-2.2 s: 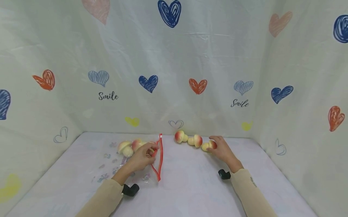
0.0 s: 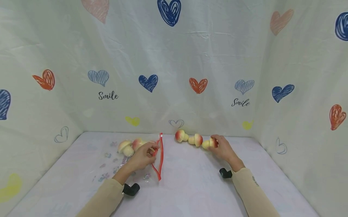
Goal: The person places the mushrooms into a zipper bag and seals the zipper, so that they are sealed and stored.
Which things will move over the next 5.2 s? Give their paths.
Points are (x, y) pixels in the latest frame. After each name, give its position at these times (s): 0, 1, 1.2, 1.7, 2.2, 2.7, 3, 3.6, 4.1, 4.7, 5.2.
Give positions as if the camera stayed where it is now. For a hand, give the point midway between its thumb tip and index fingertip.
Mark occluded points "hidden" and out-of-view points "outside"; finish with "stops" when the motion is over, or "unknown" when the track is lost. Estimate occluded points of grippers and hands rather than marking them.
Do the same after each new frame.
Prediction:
yellow toy mushroom with red cap: (210, 143) (204, 144) (203, 145) (199, 146) (196, 148) (193, 150) (192, 151) (189, 151) (184, 152) (176, 153) (169, 155)
right hand: (209, 144) (203, 144) (201, 145) (198, 146) (194, 148) (191, 151) (191, 151) (187, 151) (183, 152) (174, 153) (167, 155)

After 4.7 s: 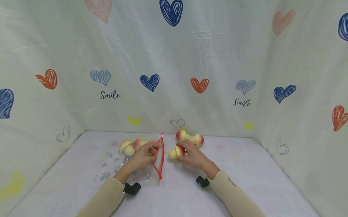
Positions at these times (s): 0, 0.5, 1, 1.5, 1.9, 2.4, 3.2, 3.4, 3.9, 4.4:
yellow toy mushroom with red cap: (177, 153) (170, 155) (166, 157) (164, 157) (162, 159) (161, 159) (160, 159) (160, 159) stops
right hand: (175, 153) (168, 154) (164, 156) (164, 159) (163, 160) (162, 160) (161, 159) (161, 159) (161, 159) (159, 158)

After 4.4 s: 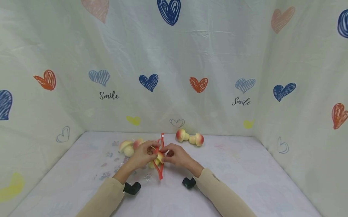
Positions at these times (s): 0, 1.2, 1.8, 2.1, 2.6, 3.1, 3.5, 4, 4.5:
right hand: (159, 158) (157, 157) (159, 155) (165, 148) (178, 138) (186, 133) (189, 134) (192, 134) (193, 135)

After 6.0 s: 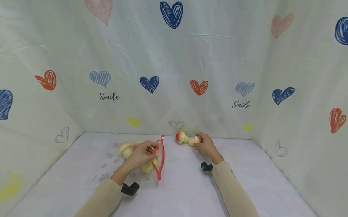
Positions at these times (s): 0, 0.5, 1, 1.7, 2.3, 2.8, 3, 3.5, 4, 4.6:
yellow toy mushroom with red cap: (195, 141) (195, 141) (196, 140) (193, 137) (188, 138) (184, 140) (182, 141) (177, 144) (174, 146) (170, 149)
right hand: (194, 140) (194, 140) (194, 140) (192, 136) (186, 139) (181, 140) (178, 142) (174, 145) (171, 146) (168, 149)

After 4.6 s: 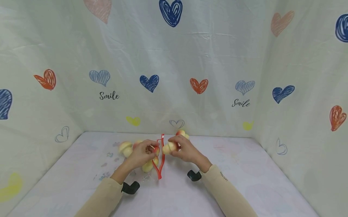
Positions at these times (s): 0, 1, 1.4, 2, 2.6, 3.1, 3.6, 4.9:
yellow toy mushroom with red cap: (170, 148) (166, 152) (166, 153) (164, 154) (163, 155) (163, 155) (161, 157) (160, 159)
right hand: (168, 148) (165, 153) (164, 153) (162, 154) (162, 155) (162, 156) (160, 157) (160, 158)

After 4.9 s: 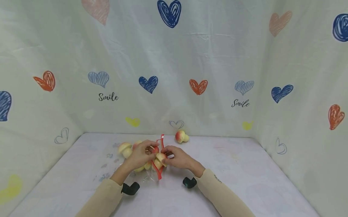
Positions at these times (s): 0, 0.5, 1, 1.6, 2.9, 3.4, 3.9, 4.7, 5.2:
yellow toy mushroom with red cap: (160, 160) (159, 161) (157, 162) (156, 162) (155, 164) (152, 165) stops
right hand: (160, 159) (160, 160) (159, 162) (158, 162) (158, 163) (157, 164) (156, 164) (161, 158) (166, 151)

